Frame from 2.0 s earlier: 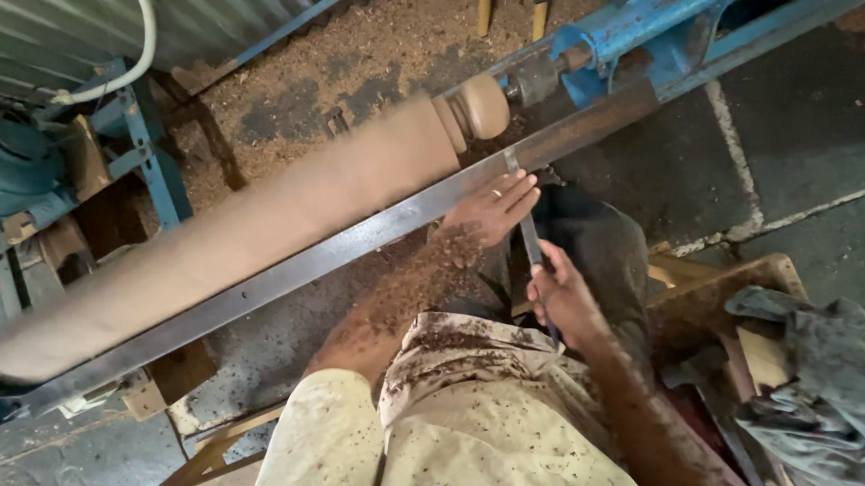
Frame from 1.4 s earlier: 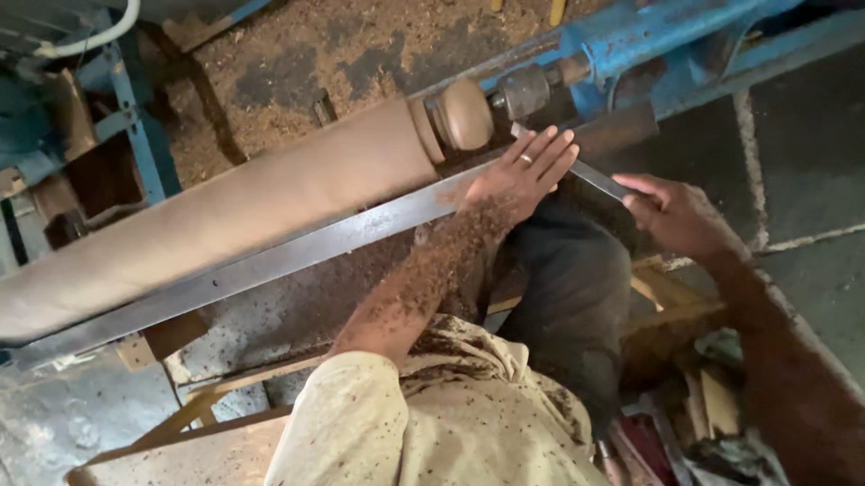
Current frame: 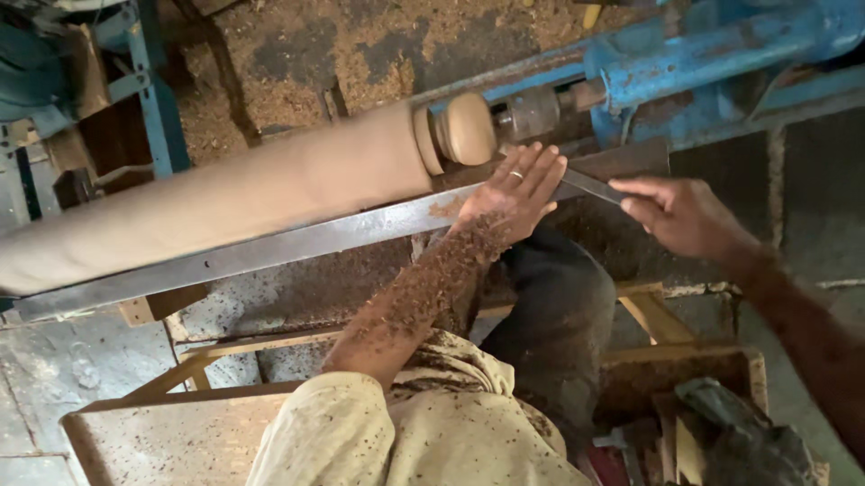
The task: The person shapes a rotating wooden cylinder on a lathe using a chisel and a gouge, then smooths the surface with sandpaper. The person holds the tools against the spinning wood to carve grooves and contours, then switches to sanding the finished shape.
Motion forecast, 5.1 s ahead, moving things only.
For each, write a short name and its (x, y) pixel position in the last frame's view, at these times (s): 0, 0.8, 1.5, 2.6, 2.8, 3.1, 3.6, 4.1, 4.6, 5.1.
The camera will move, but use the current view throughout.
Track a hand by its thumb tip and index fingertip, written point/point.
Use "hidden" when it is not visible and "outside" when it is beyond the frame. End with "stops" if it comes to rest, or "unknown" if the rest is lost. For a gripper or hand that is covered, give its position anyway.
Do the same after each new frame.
flat steel chisel: (601, 190) (589, 213) (562, 245) (613, 172) (610, 167) (610, 164) (610, 174) (603, 195) (593, 222) (579, 236)
left hand: (552, 210)/(560, 159) (548, 210)/(548, 175) (527, 211)/(537, 189) (555, 206)/(569, 150) (557, 207)/(569, 146) (555, 207)/(564, 148) (550, 209)/(559, 154) (550, 206)/(556, 163) (552, 212)/(548, 176) (542, 209)/(545, 185)
right hand: (625, 207)/(615, 185) (613, 235)/(605, 212) (573, 265)/(578, 239) (638, 183)/(623, 164) (640, 178)/(623, 160) (639, 176)/(624, 157) (638, 187)/(623, 166) (626, 212)/(619, 188) (608, 240)/(603, 212) (589, 256)/(588, 230)

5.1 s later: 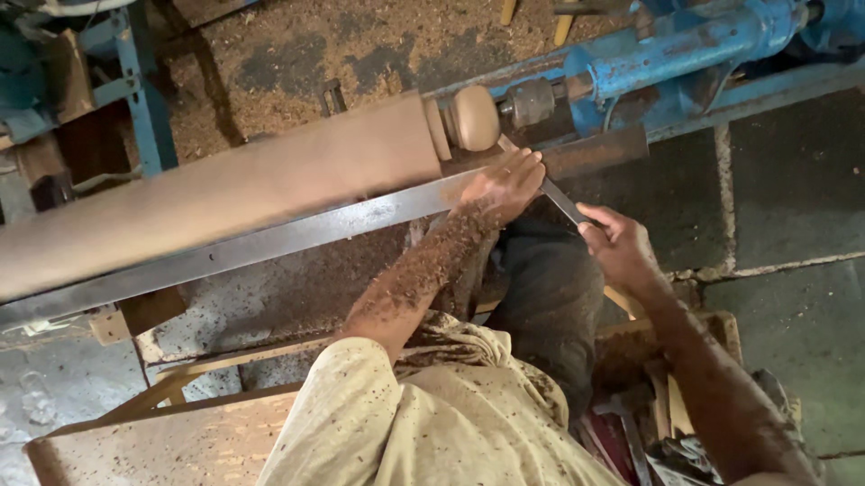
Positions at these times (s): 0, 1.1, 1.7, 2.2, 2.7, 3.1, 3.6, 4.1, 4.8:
flat steel chisel: (570, 211) (535, 240) (533, 243) (561, 255) (530, 253) (501, 249) (480, 246) stops
left hand: (536, 188)/(539, 165) (515, 201)/(527, 182) (523, 187)/(553, 160) (500, 100)/(503, 88) (509, 218)/(534, 197) (500, 210)/(508, 194) (493, 217)/(508, 196) (489, 214)/(507, 192) (489, 213)/(503, 191)
right hand: (580, 228)/(578, 206) (533, 256)/(542, 236) (531, 261)/(535, 238) (566, 283)/(558, 264) (532, 266)/(517, 261) (493, 270)/(507, 243) (463, 273)/(486, 247) (462, 265)/(483, 239) (464, 263)/(481, 238)

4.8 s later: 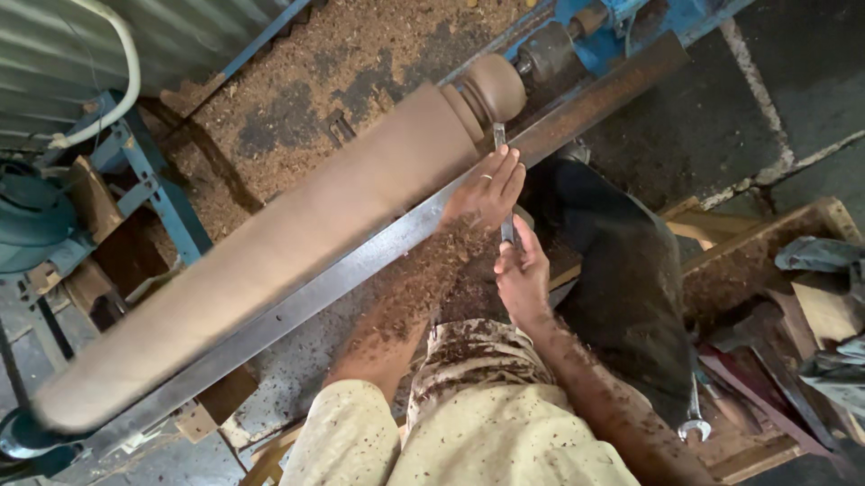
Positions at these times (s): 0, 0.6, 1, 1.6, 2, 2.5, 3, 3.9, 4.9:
flat steel chisel: (508, 229) (526, 225) (542, 213) (556, 203) (560, 199) (576, 189) (584, 173) (550, 210) (565, 190)
left hand: (510, 192)/(517, 165) (514, 193)/(521, 163) (512, 190)/(526, 156) (515, 188)/(532, 151) (515, 188)/(535, 151) (516, 188)/(538, 148) (519, 184)/(540, 141) (512, 194)/(531, 160) (508, 199)/(525, 159)
right hand: (501, 251)/(510, 220) (524, 245)/(524, 218) (543, 232)/(541, 206) (562, 224)/(556, 196) (573, 221)/(563, 193) (591, 206)/(578, 179) (601, 188)/(584, 162) (558, 237)/(545, 208) (580, 205)/(567, 179)

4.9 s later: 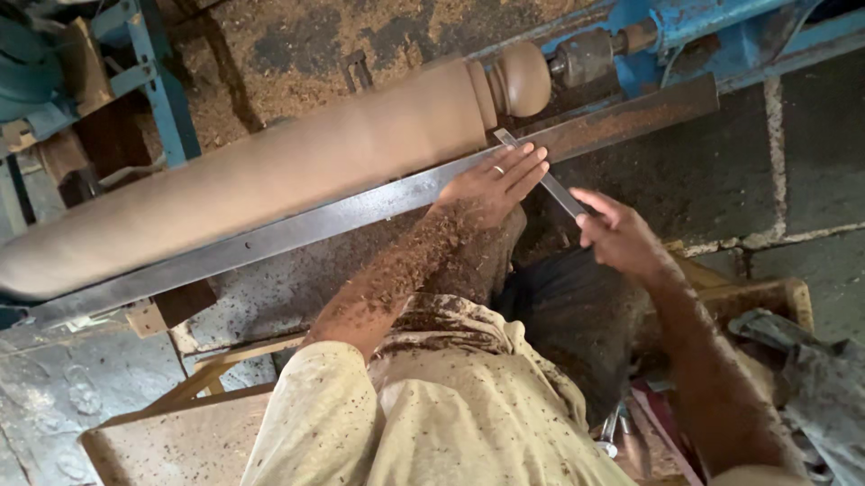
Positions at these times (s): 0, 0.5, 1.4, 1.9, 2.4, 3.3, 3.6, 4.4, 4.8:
flat steel chisel: (572, 205) (565, 205) (567, 229) (630, 217) (562, 230) (563, 226) stops
left hand: (512, 199)/(541, 163) (510, 196)/(534, 159) (528, 214)/(557, 182) (634, 252)/(628, 249) (536, 182)/(563, 152) (538, 175)/(555, 146) (537, 173)/(554, 144) stops
right hand: (581, 223)/(576, 193) (570, 223)/(564, 195) (558, 243)/(562, 211) (625, 264)/(646, 243) (572, 261)/(567, 242) (570, 266)/(575, 230) (571, 263)/(574, 230) stops

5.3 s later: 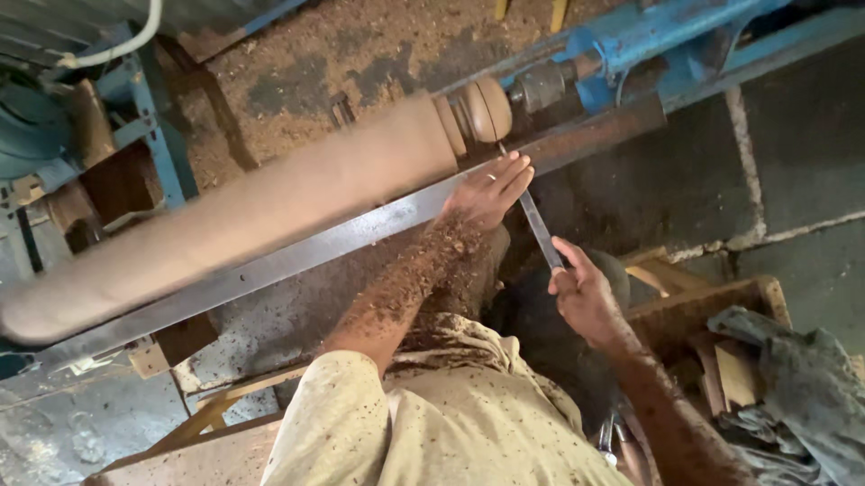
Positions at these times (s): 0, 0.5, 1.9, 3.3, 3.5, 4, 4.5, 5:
left hand: (512, 196)/(529, 166) (511, 198)/(529, 167) (509, 187)/(524, 162) (501, 207)/(512, 174) stops
right hand: (555, 274)/(553, 242) (560, 272)/(559, 234) (562, 263)/(555, 226) (543, 275)/(540, 242) (543, 274)/(540, 240) (542, 271)/(539, 238) stops

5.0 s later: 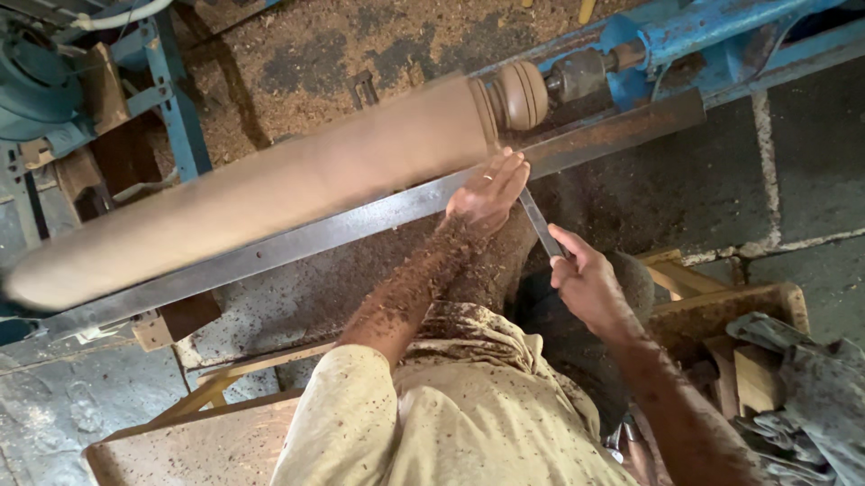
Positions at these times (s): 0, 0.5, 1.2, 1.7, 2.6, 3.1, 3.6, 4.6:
flat steel chisel: (546, 236) (545, 239) (651, 364) (620, 379) (630, 365) hidden hidden hidden
dark steel gouge: hidden hidden hidden hidden (628, 387) (634, 382) (663, 397) (558, 221)
left hand: (511, 193)/(523, 164) (509, 198)/(522, 165) (509, 257)/(510, 235) (595, 298)/(602, 277) (594, 298)/(601, 278) (587, 292)/(593, 272) (573, 273)/(582, 252) (546, 187)/(559, 162)
right hand: (552, 260)/(550, 227) (553, 265)/(549, 231) (647, 403)/(672, 385) (607, 428)/(627, 417) (618, 408)/(646, 395) (618, 405)/(641, 394) (662, 420)/(672, 403) (558, 251)/(563, 219)

